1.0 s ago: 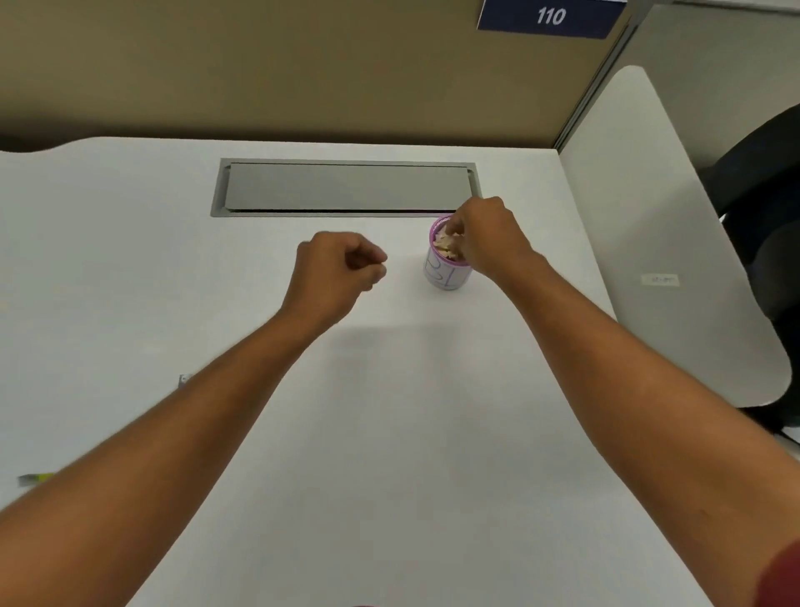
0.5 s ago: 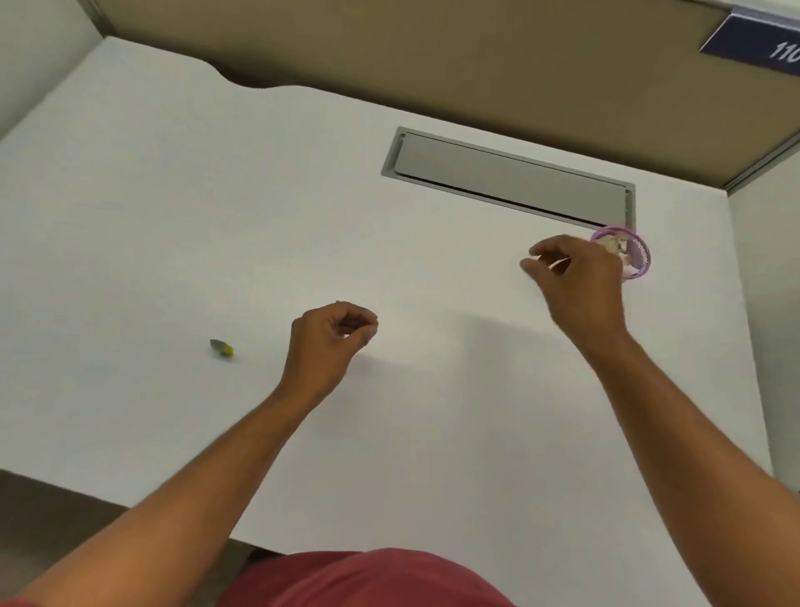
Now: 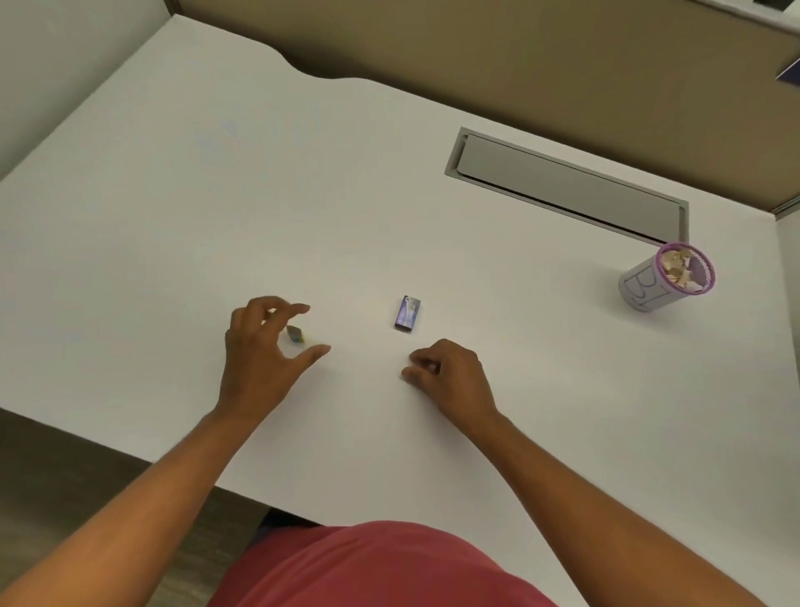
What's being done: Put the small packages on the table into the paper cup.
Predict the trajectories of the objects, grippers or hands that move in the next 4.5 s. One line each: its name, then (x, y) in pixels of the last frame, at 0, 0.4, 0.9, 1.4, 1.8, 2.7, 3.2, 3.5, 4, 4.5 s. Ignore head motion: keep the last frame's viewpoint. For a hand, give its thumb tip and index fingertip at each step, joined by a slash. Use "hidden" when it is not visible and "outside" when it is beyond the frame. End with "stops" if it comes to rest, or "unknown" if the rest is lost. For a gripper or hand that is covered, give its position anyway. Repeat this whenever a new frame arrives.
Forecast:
small yellow and blue package: (295, 334) (333, 327) (414, 308) (424, 304) (555, 292) (662, 276) stops
small purple and white package: (408, 313) (408, 313) (397, 301) (419, 297) (462, 299) (565, 304) (563, 283) (652, 260) (729, 264) (725, 268)
left hand: (323, 350)/(306, 314) (333, 337)/(330, 327) (414, 317)/(406, 295) (431, 312)/(426, 290) (572, 300)/(572, 273) (633, 252)/(632, 241) (554, 296)/(548, 265) (627, 272)/(622, 256) (702, 269)/(696, 255) (697, 264)/(690, 253)
right hand: (408, 369)/(413, 363) (417, 365)/(415, 366) (479, 341)/(482, 333) (556, 343)/(557, 338) (675, 299)/(680, 298) (718, 264)/(713, 256) (698, 259)/(691, 256) (750, 280)/(743, 268) (663, 339)/(673, 318) (662, 339)/(675, 316)

